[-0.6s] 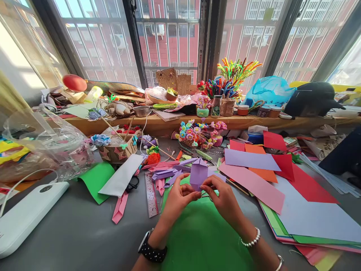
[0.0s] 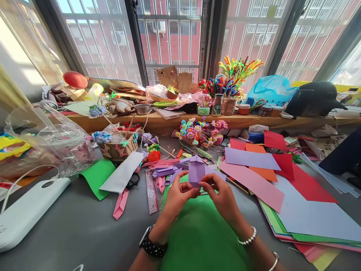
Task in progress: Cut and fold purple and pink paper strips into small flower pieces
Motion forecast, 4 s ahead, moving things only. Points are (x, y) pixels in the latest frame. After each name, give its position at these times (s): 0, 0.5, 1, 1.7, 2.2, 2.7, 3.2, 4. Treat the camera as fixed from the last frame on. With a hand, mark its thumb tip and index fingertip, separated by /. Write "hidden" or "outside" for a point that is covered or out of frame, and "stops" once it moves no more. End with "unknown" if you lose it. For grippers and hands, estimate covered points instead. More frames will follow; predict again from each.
folded purple paper with pointed ends: (197, 172) (196, 171) (198, 171) (209, 193) (202, 186) (204, 195) (202, 202) (206, 196)
left hand: (200, 188)/(189, 173) (201, 186)/(189, 173) (200, 186)/(187, 175) (202, 209)/(198, 187) (189, 179)/(182, 169) (196, 182)/(187, 171) (198, 185)/(189, 172) (200, 182)/(193, 171)
right hand: (202, 182)/(202, 184) (201, 182)/(201, 188) (201, 183)/(200, 189) (217, 174)/(213, 169) (205, 186)/(206, 190) (201, 184)/(201, 188) (202, 188)/(195, 183) (207, 180)/(202, 179)

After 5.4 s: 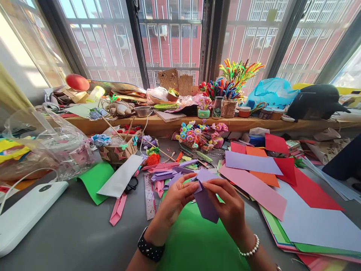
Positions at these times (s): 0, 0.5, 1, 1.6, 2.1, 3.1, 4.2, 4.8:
left hand: (199, 184)/(196, 174) (202, 185)/(194, 174) (200, 184)/(192, 171) (202, 185)/(205, 185) (204, 185)/(210, 186) (205, 188)/(207, 188) (207, 189)/(207, 193) (205, 189)/(207, 192)
right hand: (211, 189)/(203, 185) (210, 188)/(203, 183) (210, 192)/(201, 185) (214, 187)/(207, 183) (214, 184)/(209, 181) (211, 184)/(207, 181) (204, 185)/(205, 191) (205, 184)/(206, 192)

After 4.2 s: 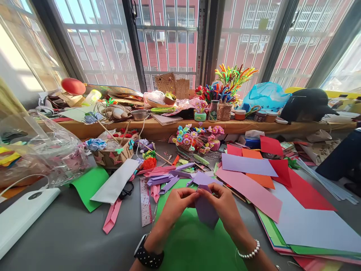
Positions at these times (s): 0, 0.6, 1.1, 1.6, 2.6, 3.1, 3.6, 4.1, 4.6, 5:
folded purple paper with pointed ends: (206, 206) (207, 205) (206, 206) (206, 206) (206, 207) (207, 210) (206, 209) (206, 210) (205, 210) (201, 211)

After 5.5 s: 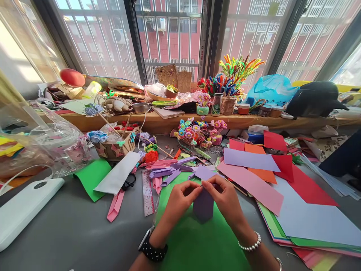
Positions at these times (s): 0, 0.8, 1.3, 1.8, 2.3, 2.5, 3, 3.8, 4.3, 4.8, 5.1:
folded purple paper with pointed ends: (203, 202) (200, 202) (196, 206) (198, 205) (198, 207) (198, 208) (201, 205) (200, 185) (200, 187) (199, 189) (198, 189)
left hand: (203, 188)/(203, 191) (200, 186)/(200, 190) (200, 185)/(200, 191) (204, 189)/(200, 197) (204, 193)/(198, 199) (205, 194)/(199, 199) (204, 193)/(200, 200) (192, 182)/(191, 184) (193, 184)/(194, 181) (193, 181)/(197, 183) (193, 182)/(196, 184)
right hand: (203, 181)/(205, 189) (204, 184)/(200, 187) (201, 187)/(202, 192) (204, 182)/(204, 191) (203, 182)/(206, 192) (207, 179)/(208, 193) (201, 186)/(206, 195) (206, 182)/(206, 193) (208, 183)/(205, 191) (207, 184)/(201, 181) (207, 184)/(201, 181)

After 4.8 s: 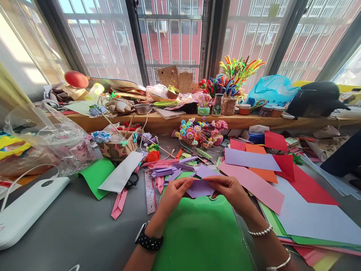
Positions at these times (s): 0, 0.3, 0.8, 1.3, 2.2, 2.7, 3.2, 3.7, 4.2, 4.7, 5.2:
left hand: (194, 181)/(198, 182) (195, 181)/(197, 183) (195, 183)/(196, 182) (196, 182)/(198, 183) (193, 183)/(194, 184) (195, 184)/(193, 188) (193, 183)/(192, 188) (193, 181)/(192, 186) (192, 182)/(194, 179) (193, 182)/(196, 182) (197, 186)/(199, 183)

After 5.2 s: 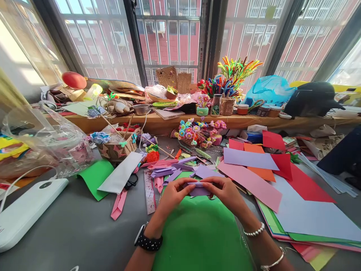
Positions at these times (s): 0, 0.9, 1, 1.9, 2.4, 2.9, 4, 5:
left hand: (196, 186)/(198, 183) (195, 183)/(196, 184) (195, 183)/(196, 183) (196, 185)/(197, 184) (197, 186)/(197, 187) (198, 189)/(200, 191) (195, 183)/(191, 180) (196, 185)/(198, 186)
right hand: (203, 184)/(198, 183) (203, 183)/(201, 185) (204, 182)/(202, 186) (206, 179)/(205, 186) (202, 182)/(203, 188) (202, 183)/(201, 190) (201, 187)/(199, 192) (204, 184)/(200, 184)

